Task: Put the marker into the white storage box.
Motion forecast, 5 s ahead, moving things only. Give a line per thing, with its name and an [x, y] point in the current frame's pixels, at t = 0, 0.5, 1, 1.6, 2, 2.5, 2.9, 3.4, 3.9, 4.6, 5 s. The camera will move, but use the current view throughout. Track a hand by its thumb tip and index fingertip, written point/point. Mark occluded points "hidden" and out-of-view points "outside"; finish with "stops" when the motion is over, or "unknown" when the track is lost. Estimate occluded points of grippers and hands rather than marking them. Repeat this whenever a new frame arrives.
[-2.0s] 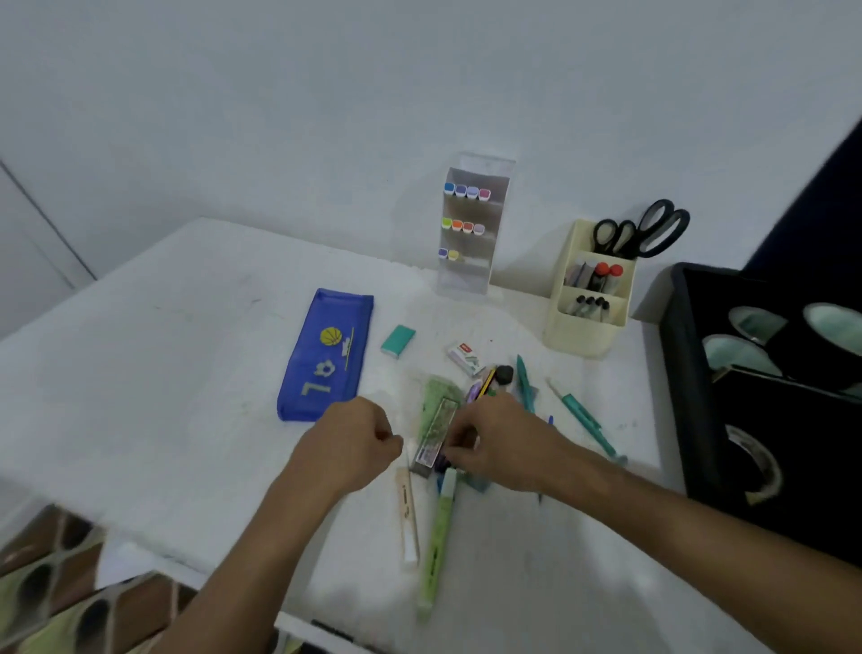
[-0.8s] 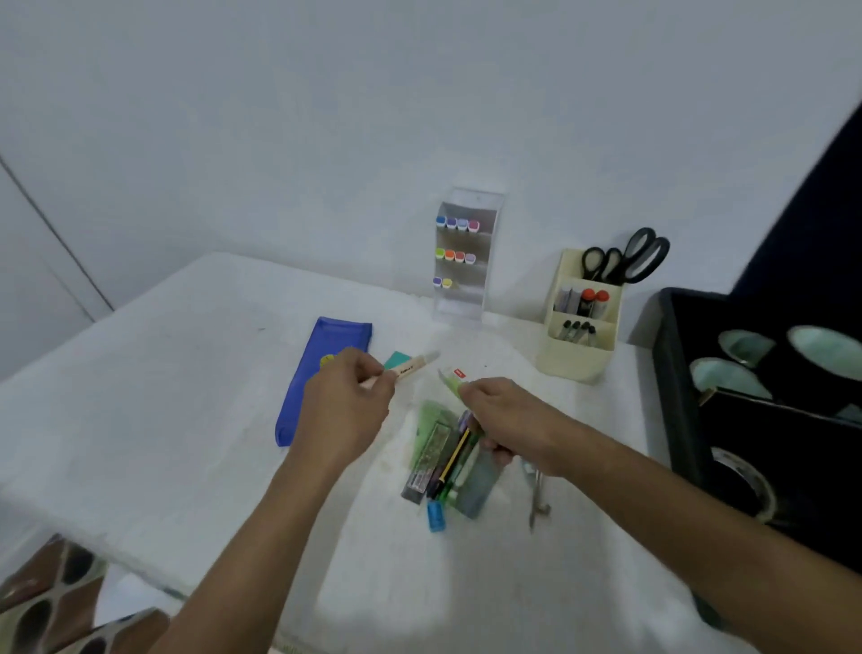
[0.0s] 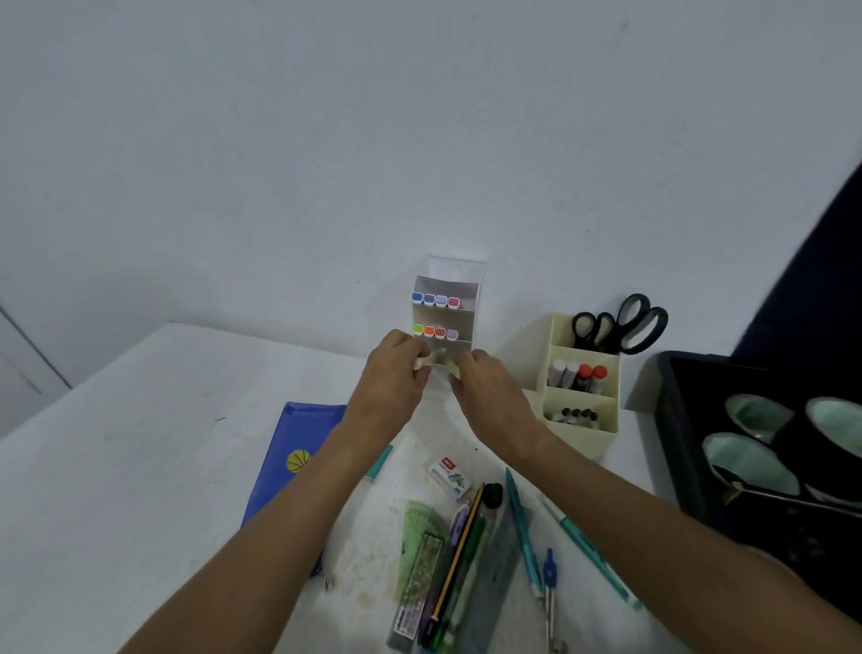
teal marker: [590, 550] [590, 550] [590, 550] [590, 550] [590, 550] [590, 550] [592, 553] [511, 430] [479, 364] [464, 366] [460, 366]
left hand: [427, 359]/[427, 348] [440, 354]/[439, 341] [440, 360]/[438, 346] [442, 355]/[436, 354] [446, 379]/[449, 354] [414, 444]/[415, 418] [411, 449]/[415, 429] [415, 431]/[392, 412] [410, 440]/[393, 426] [408, 438]/[392, 418] [409, 438]/[393, 415]
right hand: [457, 375]/[452, 361] [456, 367]/[453, 366] [454, 362]/[449, 364] [451, 365]/[448, 364] [453, 387]/[447, 369] [588, 547]/[604, 537] [610, 576]/[609, 540] [526, 431]/[525, 422] [487, 372]/[477, 350] [456, 364]/[461, 355] [457, 363]/[462, 358]

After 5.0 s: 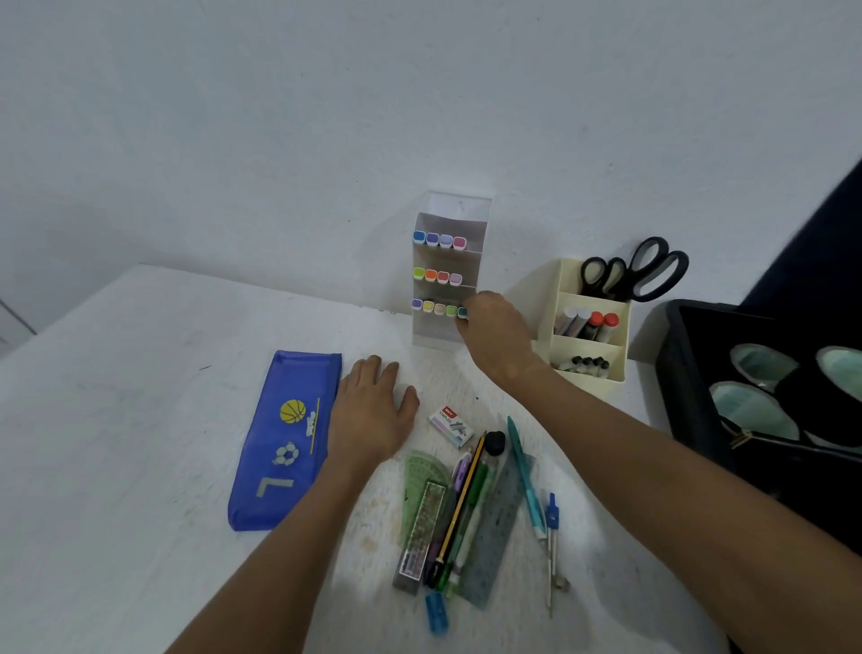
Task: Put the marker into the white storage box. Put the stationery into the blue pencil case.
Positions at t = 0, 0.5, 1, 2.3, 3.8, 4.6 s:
blue pencil case: [287, 437] [287, 437] [287, 437] [564, 455] [598, 495] [597, 496]
gray translucent ruler: [496, 530] [496, 530] [496, 530] [496, 530] [496, 530] [611, 511]
left hand: [408, 387]/[390, 364] [411, 389]/[389, 371] [337, 371]/[337, 360] [626, 496]/[625, 506] [499, 515]/[483, 538] [607, 492]/[592, 517]
right hand: [459, 311]/[464, 305] [452, 340]/[459, 296] [411, 383]/[412, 369] [592, 483]/[572, 465] [641, 472]/[623, 464] [634, 473]/[632, 482]

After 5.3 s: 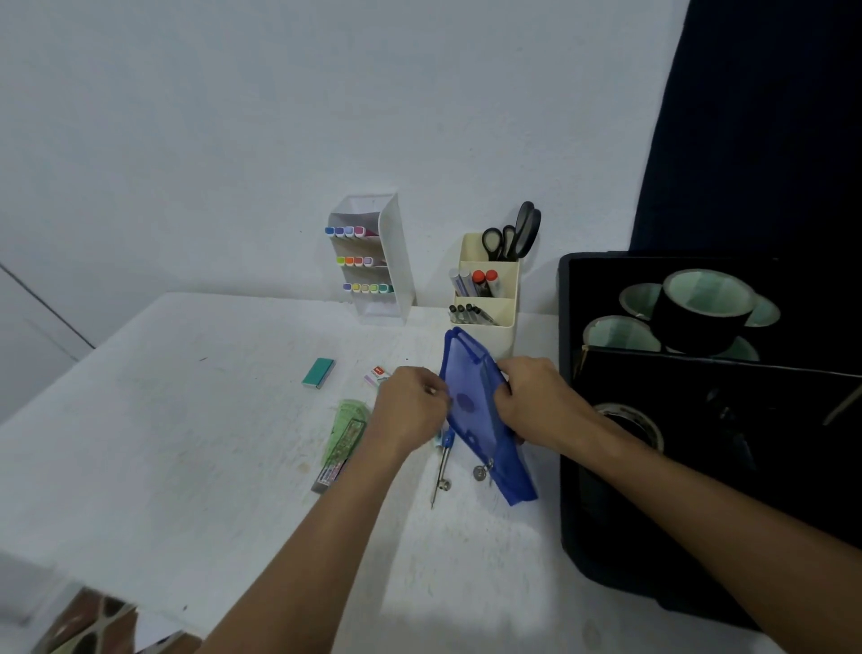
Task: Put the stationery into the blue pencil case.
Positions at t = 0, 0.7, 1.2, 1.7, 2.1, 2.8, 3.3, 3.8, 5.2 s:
blue and metal compass: [443, 464] [439, 452] [446, 404] [485, 418] [485, 418] [485, 418] hidden hidden hidden
teal pen: [423, 401] [423, 401] [423, 401] [425, 402] [426, 402] [421, 373] [481, 408] [477, 420] [477, 420]
pale green and white pen: hidden hidden hidden hidden hidden hidden hidden [380, 454] [464, 407]
left hand: [436, 390]/[449, 399] [439, 461]/[426, 469] [446, 387]/[447, 401] [454, 395]/[463, 392] [431, 414]/[419, 401] [436, 384]/[420, 392] [485, 401]/[470, 420] [385, 400]/[390, 389] [467, 392]/[462, 406]

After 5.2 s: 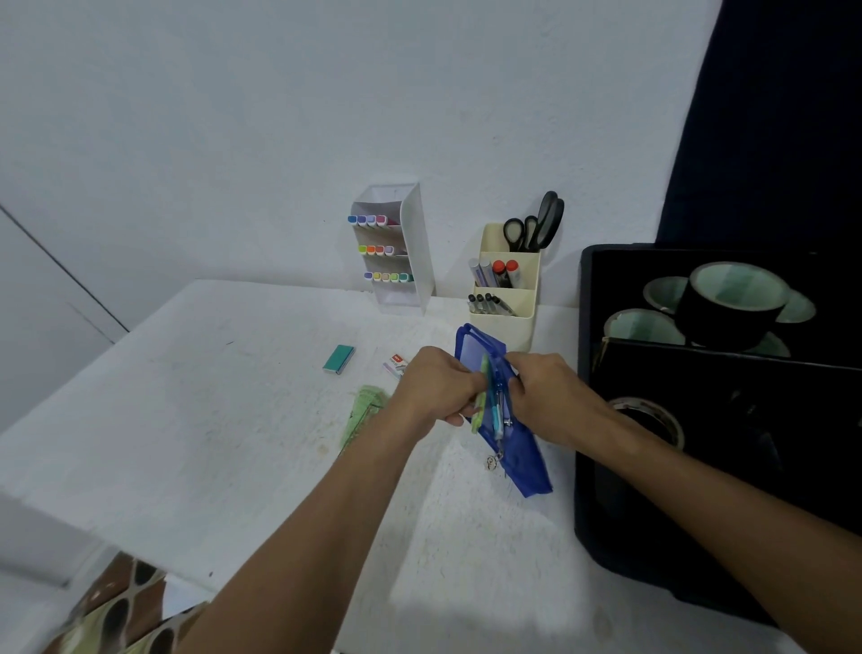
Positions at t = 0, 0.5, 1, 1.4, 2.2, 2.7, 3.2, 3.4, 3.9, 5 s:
pale green and white pen: [481, 395] [508, 405] [508, 405] [508, 405] [508, 405] [508, 405] [508, 405] [508, 405] [508, 405] hidden
dark green pen: [400, 415] [400, 415] [400, 415] [413, 402] [444, 393] [500, 399] stops
yellow and black pencil: [389, 415] [389, 415] [389, 415] [389, 415] [389, 415] [389, 415] [389, 415] [389, 415] [399, 436] [492, 404]
left hand: [484, 380]/[479, 394] [433, 376]/[438, 379] [388, 416]/[390, 415] [406, 422]/[401, 411] [445, 363]/[444, 363] [454, 369]/[456, 364] [392, 408]/[388, 403] [402, 413]/[383, 413] [411, 424]/[403, 414] [461, 390]/[473, 394]

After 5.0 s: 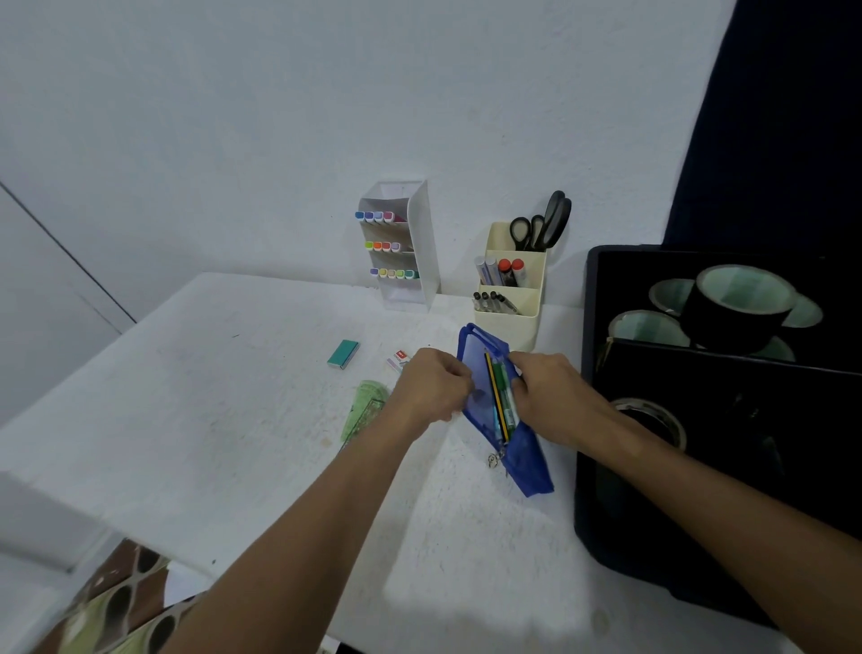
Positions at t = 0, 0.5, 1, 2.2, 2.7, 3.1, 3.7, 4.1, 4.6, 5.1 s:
purple pen: [401, 392] [401, 392] [381, 408] [477, 396] [486, 388] stops
green protractor: [364, 406] [364, 406] [364, 406] [364, 406] [364, 406] [364, 406] [370, 386] [466, 374] [478, 386] [477, 397]
left hand: [464, 387]/[476, 391] [385, 389]/[381, 378] [383, 405]/[367, 401] [483, 381]/[474, 397] [419, 380]/[425, 370] [368, 401]/[340, 403] [366, 388]/[364, 374] [459, 374]/[466, 378] [461, 385]/[456, 392] [468, 383]/[469, 393]

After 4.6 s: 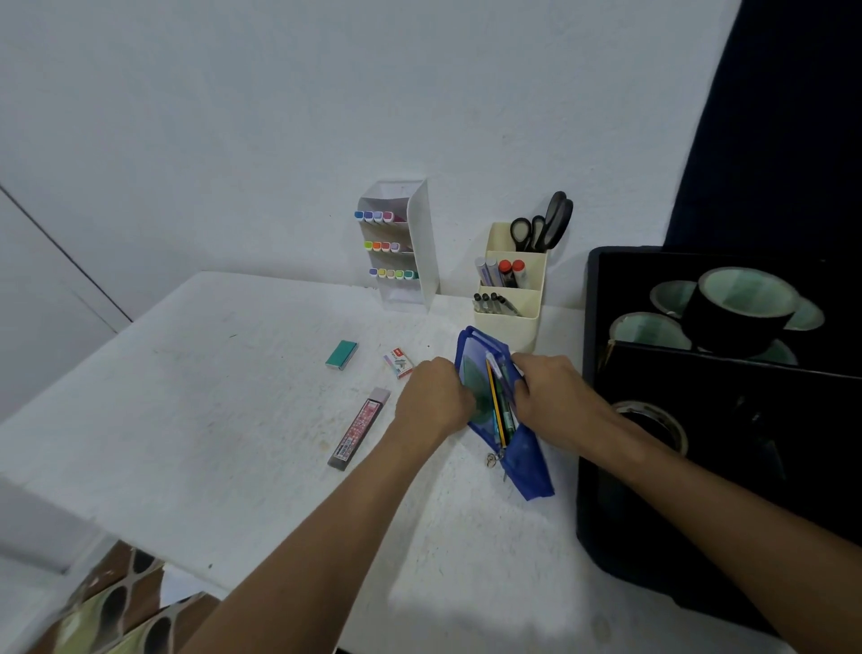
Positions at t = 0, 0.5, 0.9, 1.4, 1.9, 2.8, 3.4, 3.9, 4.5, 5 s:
flat refill case: [358, 429] [358, 429] [358, 429] [358, 429] [370, 412] [497, 403] stops
left hand: [461, 387]/[456, 394] [468, 385]/[469, 396] [484, 395]/[469, 395] [393, 384]/[384, 380] [389, 391]/[373, 408] [464, 398]/[465, 409] [376, 466]/[357, 453] [373, 473]/[355, 474] [493, 401]/[497, 425] [437, 373]/[424, 364]
right hand: [516, 374]/[513, 380] [516, 374]/[513, 377] [514, 377]/[511, 380] [509, 374]/[507, 380] [513, 375]/[513, 381] [512, 369]/[508, 372] [500, 375]/[503, 383] [498, 375]/[498, 375] [507, 370]/[509, 386] [510, 368]/[508, 383]

